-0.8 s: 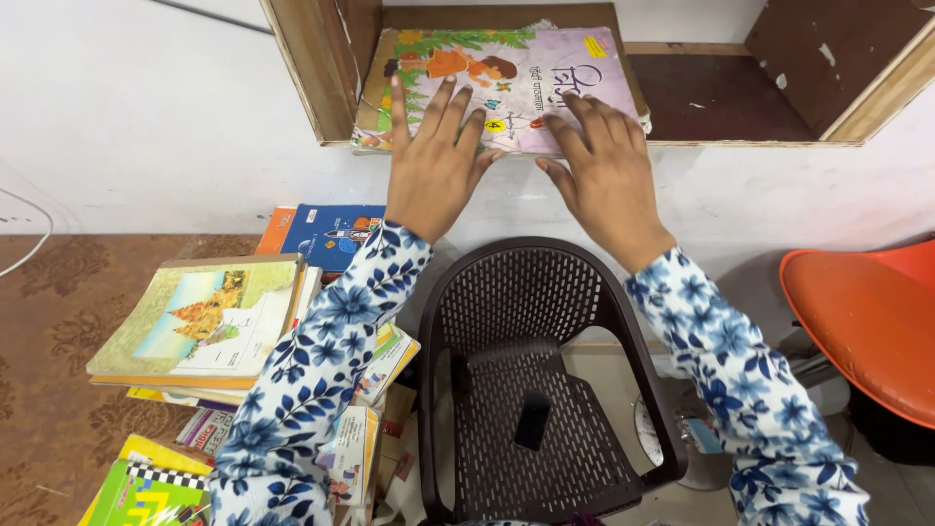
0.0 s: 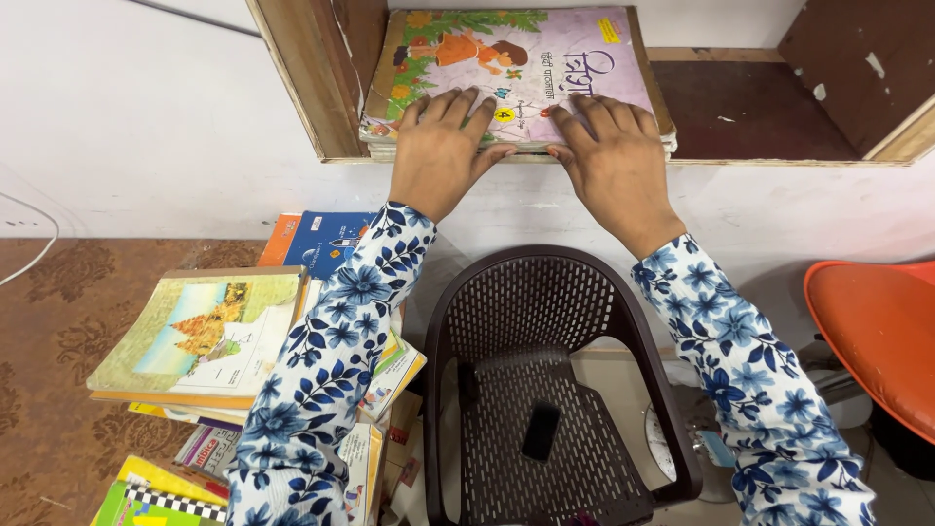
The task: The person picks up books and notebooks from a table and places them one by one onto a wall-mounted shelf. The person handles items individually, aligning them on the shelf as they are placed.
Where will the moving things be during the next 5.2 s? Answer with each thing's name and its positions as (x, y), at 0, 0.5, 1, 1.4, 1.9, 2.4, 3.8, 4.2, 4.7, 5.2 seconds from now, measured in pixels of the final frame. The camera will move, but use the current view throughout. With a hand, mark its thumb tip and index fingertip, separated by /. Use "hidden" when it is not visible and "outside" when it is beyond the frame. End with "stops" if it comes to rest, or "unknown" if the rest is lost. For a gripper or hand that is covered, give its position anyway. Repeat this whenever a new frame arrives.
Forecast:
pink illustrated Hindi textbook: (508, 76) (509, 69) (512, 67) (514, 66) (517, 70) (513, 66) hidden hidden (468, 92) hidden
left hand: (513, 152)/(488, 100) (518, 145)/(493, 94) (520, 140)/(492, 89) (520, 136)/(494, 87) (529, 134)/(495, 90) (521, 120)/(494, 88) (374, 445)/(369, 427) (408, 404)/(412, 388) (294, 406)/(291, 367) (305, 406)/(299, 365)
right hand: (550, 150)/(556, 109) (554, 142)/(559, 104) (555, 138)/(560, 94) (555, 133)/(568, 91) (581, 104)/(577, 96) (580, 109)/(576, 96) (380, 417)/(375, 418) (363, 373)/(356, 375) (344, 363)/(328, 382) (352, 369)/(343, 374)

